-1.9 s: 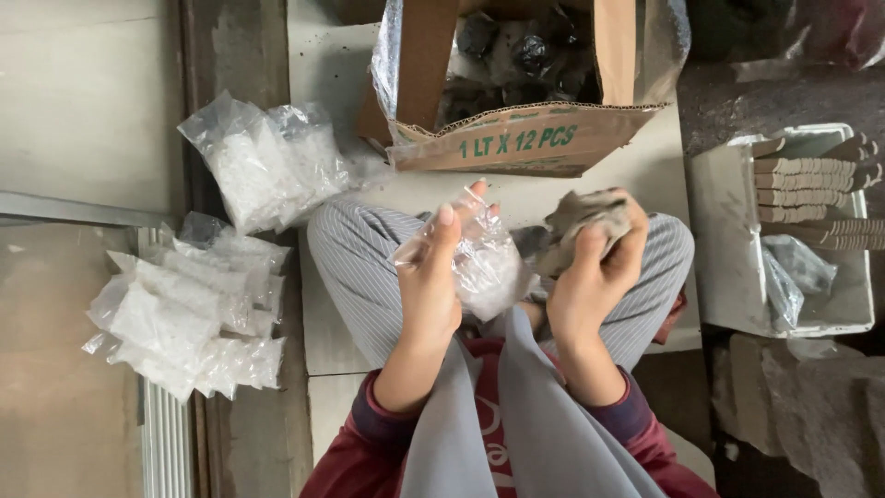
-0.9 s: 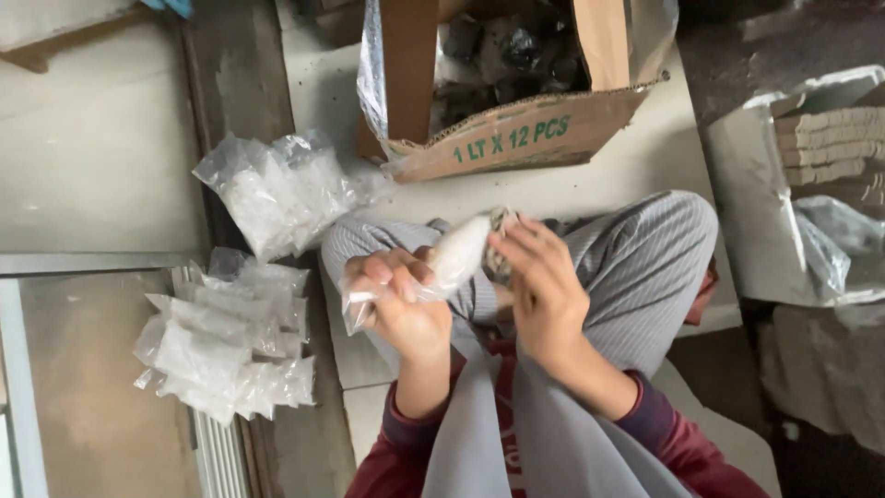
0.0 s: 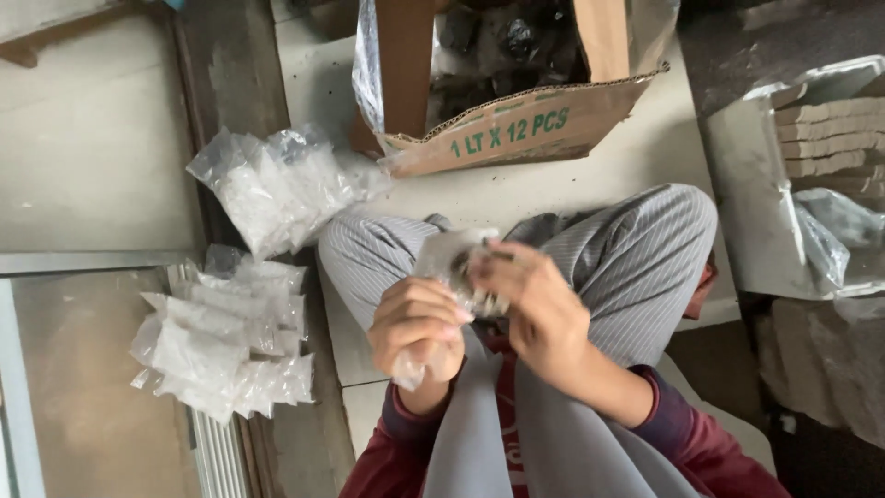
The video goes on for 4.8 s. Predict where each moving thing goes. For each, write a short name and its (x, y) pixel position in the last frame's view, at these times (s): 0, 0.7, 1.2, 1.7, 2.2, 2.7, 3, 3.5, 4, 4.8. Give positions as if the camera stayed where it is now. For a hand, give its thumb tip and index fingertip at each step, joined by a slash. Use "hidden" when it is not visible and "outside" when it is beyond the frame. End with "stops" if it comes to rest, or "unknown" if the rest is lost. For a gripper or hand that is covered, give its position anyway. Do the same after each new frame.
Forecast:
clear plastic bag of white granules: (442, 268) (459, 263) (466, 263) (474, 284) (491, 295) (478, 266) (488, 257) (471, 336) (484, 318) (472, 305)
khaki wiping cloth: (481, 277) (544, 247) (519, 292) (608, 197) (635, 220) (601, 285) (573, 284) (513, 241) (528, 237) (512, 237)
left hand: (438, 343)/(460, 332) (477, 225)/(477, 221) (481, 230)/(491, 226) (458, 336)/(491, 277) (464, 327)/(461, 335) (479, 309)/(486, 316) (477, 279)/(491, 305) (482, 306)/(513, 322) (484, 266)/(495, 297) (477, 211)/(478, 226)
right hand: (514, 277)/(469, 281) (554, 254)/(535, 207) (472, 278)/(472, 247) (509, 251)/(500, 264) (535, 308)/(531, 309) (601, 296)/(639, 275) (629, 270)/(621, 249) (534, 308)/(548, 244) (551, 282)/(576, 265) (491, 273)/(513, 245)

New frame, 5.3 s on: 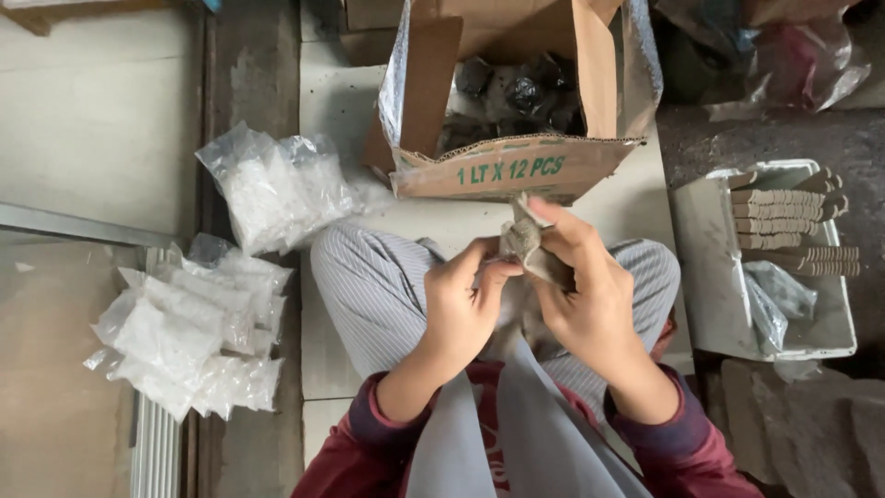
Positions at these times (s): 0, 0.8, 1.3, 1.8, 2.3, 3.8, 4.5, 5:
clear plastic bag of white granules: (509, 307) (500, 301) (497, 299) (491, 314) (488, 320) (500, 270) (492, 268) (487, 271)
khaki wiping cloth: (531, 243) (536, 270) (537, 279) (552, 316) (523, 292) (532, 286) (533, 287) (544, 282)
left hand: (514, 256)/(510, 264) (509, 246)/(499, 275) (504, 244)/(491, 273) (491, 259)/(483, 288) (501, 264)/(485, 289) (489, 252)/(489, 247) (473, 250)/(470, 242) (462, 249)/(459, 243)
right hand: (531, 256)/(541, 209) (545, 276)/(538, 205) (546, 296)/(534, 226) (554, 299)/(521, 257) (502, 312)/(505, 232) (554, 248)/(566, 222) (550, 259)/(564, 215) (547, 256)/(567, 246)

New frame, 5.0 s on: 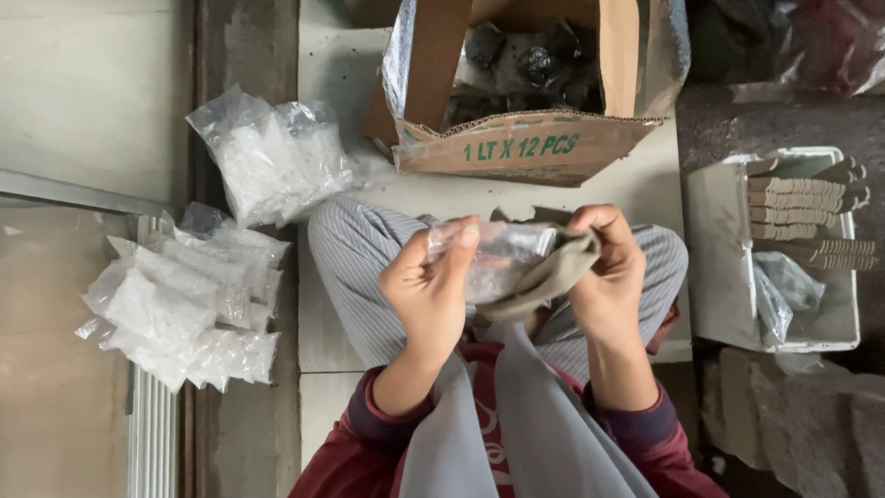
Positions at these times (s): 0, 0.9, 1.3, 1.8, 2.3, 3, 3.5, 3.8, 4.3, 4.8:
clear plastic bag of white granules: (495, 257) (512, 272) (511, 267) (517, 274) (524, 259) (507, 281) (505, 285) (497, 321) (494, 330) (535, 266)
khaki wiping cloth: (553, 270) (576, 269) (572, 270) (567, 269) (557, 274) (587, 279) (525, 329) (519, 323) (521, 329) (589, 288)
left hand: (470, 233)/(467, 227) (494, 292)/(482, 251) (478, 254)/(470, 243) (482, 284)/(477, 282) (511, 285)/(527, 266) (515, 292)/(509, 313) (503, 297)/(514, 318) (506, 308)/(504, 313) (513, 284)/(511, 285) (510, 251)/(505, 285)
right hand: (558, 243)/(580, 233) (569, 233)/(572, 237) (564, 238)/(570, 241) (570, 241)/(569, 241) (559, 249)/(564, 253) (561, 313)/(572, 280) (540, 355)/(551, 320) (532, 336)/(548, 312) (545, 342)/(573, 318) (589, 278)/(624, 272)

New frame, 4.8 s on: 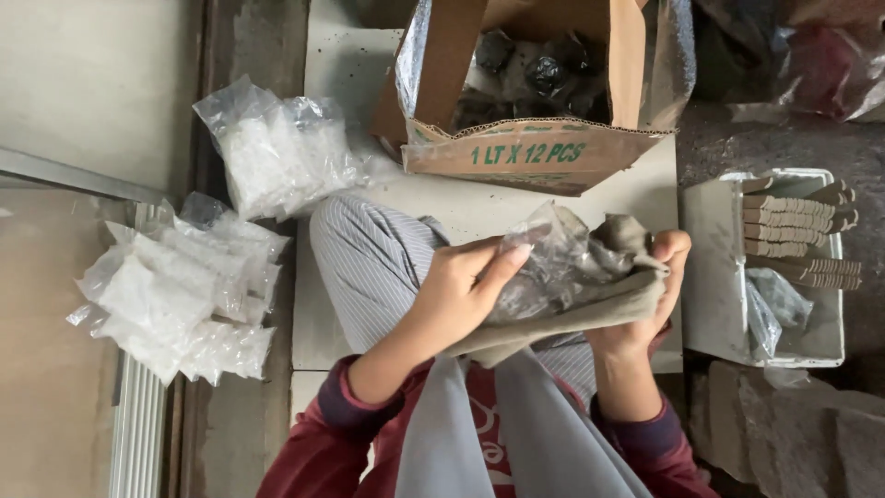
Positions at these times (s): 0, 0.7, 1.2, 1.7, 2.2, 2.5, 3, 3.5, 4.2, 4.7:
clear plastic bag of white granules: (545, 270) (550, 238) (487, 241) (508, 248) (495, 247) (463, 226) (455, 212) (441, 253) (483, 283) (501, 284)
khaki wiping cloth: (597, 293) (572, 282) (601, 261) (561, 282) (517, 299) (524, 291) (520, 290) (584, 318) (527, 252) (519, 298)
left hand: (522, 254)/(513, 288) (525, 244)/(527, 236) (445, 235)/(440, 277) (473, 242)/(478, 226) (450, 241)/(466, 212) (403, 193)/(428, 158) (500, 237)/(443, 194) (389, 236)/(436, 185) (474, 297)/(517, 302) (519, 328)/(526, 266)
right hand: (599, 283)/(633, 279) (587, 257)/(581, 257) (570, 263)/(559, 265) (545, 256)/(541, 277) (510, 299)/(521, 268) (520, 289)/(537, 263) (536, 271)/(527, 236) (515, 337)/(516, 311) (520, 239)/(588, 184) (509, 306)/(540, 256)

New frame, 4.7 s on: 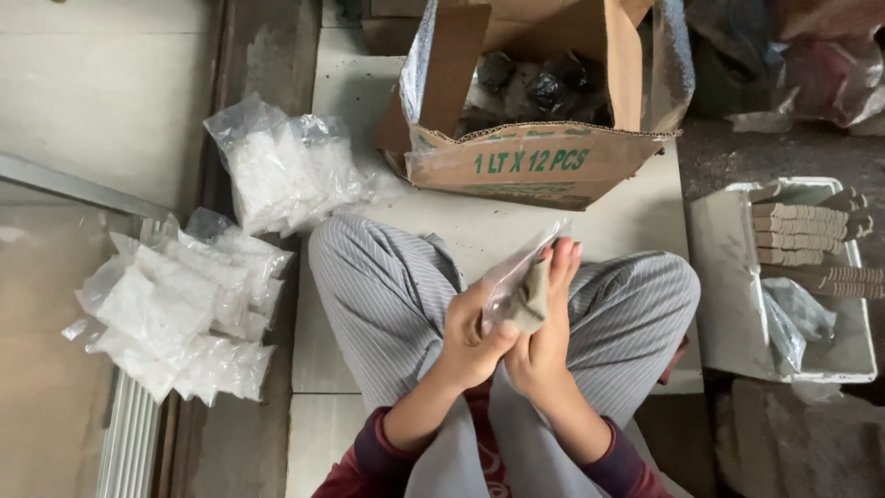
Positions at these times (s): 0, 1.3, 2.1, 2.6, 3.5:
clear plastic bag of white granules: (509, 277) (500, 309) (465, 261) (463, 245) (408, 233)
khaki wiping cloth: (528, 296) (502, 248) (508, 279) (540, 278) (487, 319)
left hand: (530, 320)/(535, 258) (489, 286)/(505, 286) (434, 241)/(432, 214) (417, 267)/(448, 236) (404, 242)/(404, 197)
right hand: (518, 305)/(549, 251) (519, 249)/(493, 210) (503, 299)/(513, 245) (545, 273)/(540, 284) (487, 342)/(473, 301)

